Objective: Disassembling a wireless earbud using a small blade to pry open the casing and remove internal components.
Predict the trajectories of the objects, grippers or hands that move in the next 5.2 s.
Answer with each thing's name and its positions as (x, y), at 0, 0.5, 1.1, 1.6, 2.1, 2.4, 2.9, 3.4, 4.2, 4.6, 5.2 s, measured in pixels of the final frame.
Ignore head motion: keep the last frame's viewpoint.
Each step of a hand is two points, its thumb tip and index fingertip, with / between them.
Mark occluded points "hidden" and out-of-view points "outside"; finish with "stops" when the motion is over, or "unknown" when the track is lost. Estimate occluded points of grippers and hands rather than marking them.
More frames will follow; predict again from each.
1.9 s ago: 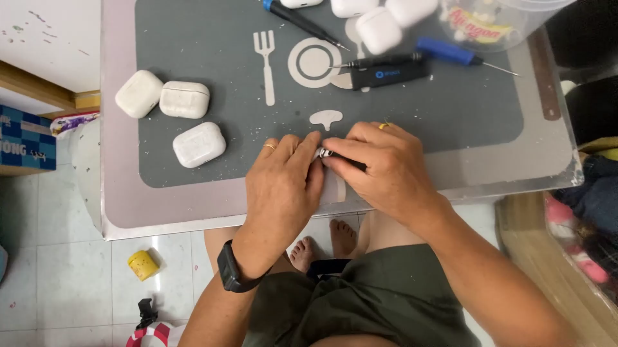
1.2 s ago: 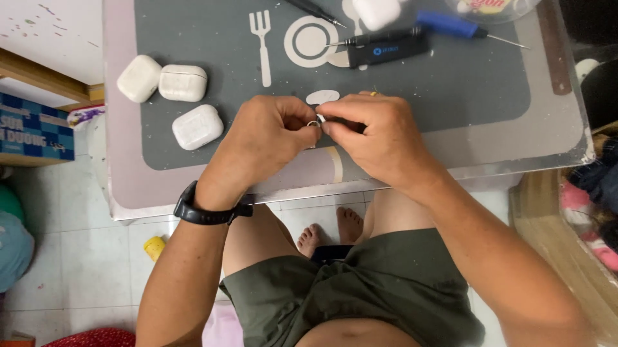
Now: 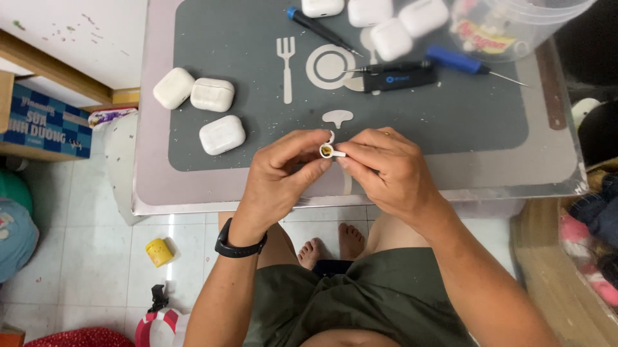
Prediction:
left hand: (332, 167)/(329, 133) (328, 169)/(316, 121) (314, 155)/(322, 124) (314, 155)/(322, 135) (310, 154)/(316, 138) (316, 164)/(314, 137) (315, 162)/(316, 141) (306, 148)/(315, 138) (302, 148)/(315, 137) (306, 150)/(315, 137) (308, 154)/(316, 138)
right hand: (342, 154)/(333, 148) (343, 154)/(334, 150) (342, 156)/(332, 152) (344, 156)/(333, 156) (345, 158)/(337, 169) (345, 157)/(338, 168) (345, 160)/(339, 171) (347, 152)/(339, 169) (347, 151)/(337, 169) (347, 152)/(338, 170) (343, 160)/(333, 155)

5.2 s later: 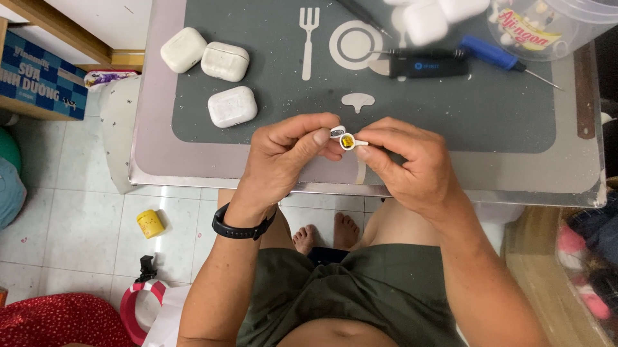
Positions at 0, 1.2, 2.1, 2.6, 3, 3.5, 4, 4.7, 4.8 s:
left hand: (325, 135)/(335, 119) (336, 145)/(336, 120) (345, 153)/(353, 133) (349, 157)/(354, 135) (351, 154)/(356, 136) (352, 154)/(358, 135) (353, 153)/(354, 125) stops
right hand: (361, 145)/(351, 139) (362, 138)/(353, 135) (365, 135)/(355, 135) (370, 134)/(359, 150) (369, 136)/(360, 154) (369, 138)/(363, 161) (367, 139)/(360, 158) (367, 137)/(358, 150) (368, 138)/(357, 152)

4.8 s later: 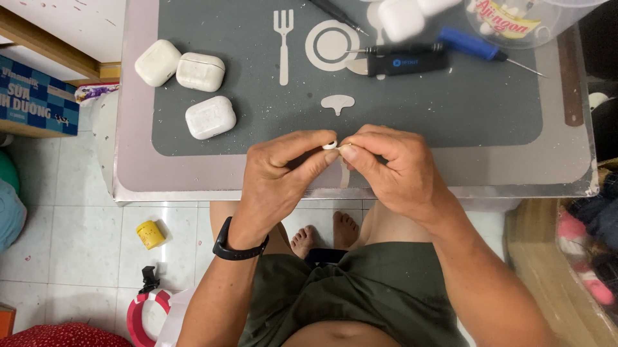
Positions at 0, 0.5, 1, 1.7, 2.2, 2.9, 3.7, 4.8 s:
left hand: (335, 156)/(334, 135) (337, 159)/(335, 130) (335, 162)/(339, 136) (332, 167)/(336, 141) (335, 169)/(340, 140) (337, 159)/(342, 145) (316, 141)/(325, 128) (315, 144)/(328, 126)
right hand: (349, 144)/(340, 159) (346, 147)/(332, 137) (342, 156)/(334, 147) (345, 159)/(341, 156) (344, 156)/(340, 153) (350, 152)/(341, 154) (343, 153)/(335, 153) (343, 156)/(339, 154)

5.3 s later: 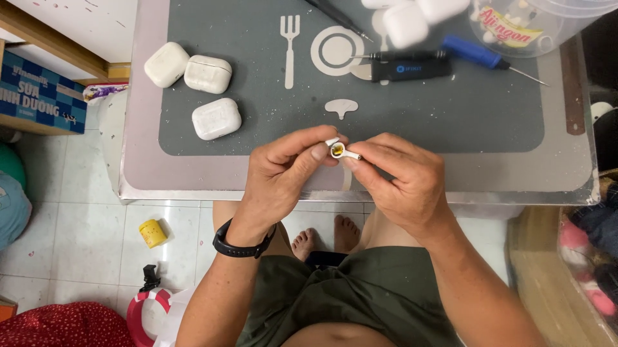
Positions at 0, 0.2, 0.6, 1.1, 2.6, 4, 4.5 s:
white wireless earbud with split casing: (338, 149) (339, 148) (339, 148) (338, 149) (346, 147) (350, 154) (347, 149)
left hand: (324, 149)/(334, 128) (326, 154)/(331, 127) (326, 156)/(330, 128) (333, 165)/(330, 130) (336, 161)/(338, 130) (349, 165)/(352, 141) (346, 160)/(355, 135)
right hand: (350, 155)/(345, 151) (353, 153)/(347, 148) (352, 153)/(348, 145) (353, 154)/(349, 144) (361, 148)/(357, 148) (360, 153)/(357, 168) (361, 150)/(353, 158)

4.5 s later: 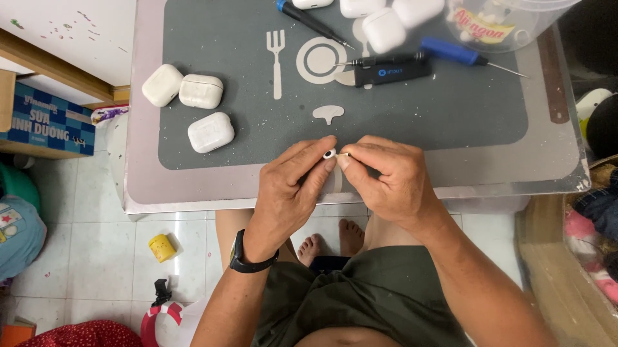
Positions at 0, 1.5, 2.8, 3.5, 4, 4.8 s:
white wireless earbud with split casing: (332, 154) (331, 158) (337, 157) (317, 158) (317, 158) (333, 153)
left hand: (332, 164)/(338, 140) (335, 172)/(340, 140) (345, 165)/(347, 154) (321, 163)/(320, 153) (321, 161)/(321, 153) (332, 157)/(335, 142)
right hand: (345, 153)/(339, 162) (346, 158)/(337, 160) (355, 156)/(349, 167) outside (500, 20)/(480, 20) (514, 65)/(513, 40)

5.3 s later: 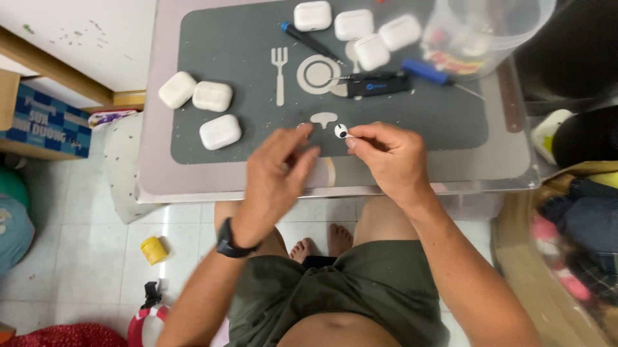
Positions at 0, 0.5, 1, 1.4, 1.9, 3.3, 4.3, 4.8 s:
white wireless earbud: (342, 132) (312, 150) (306, 152) (305, 150) (310, 150) (306, 151) (304, 156) (308, 157)
left hand: (314, 151)/(314, 126) (315, 157)/(313, 136) (311, 157)/(310, 135) (310, 158)/(312, 140) (304, 152)/(311, 142) (304, 163)/(299, 140) (309, 166)/(290, 128) (315, 166)/(305, 147)
right hand: (350, 142)/(350, 131) (324, 155)/(318, 153) (318, 148)/(310, 147) (320, 147)/(309, 148) (319, 148)/(307, 151) (316, 162)/(310, 153) (314, 159)/(311, 154) (319, 159)/(316, 148)

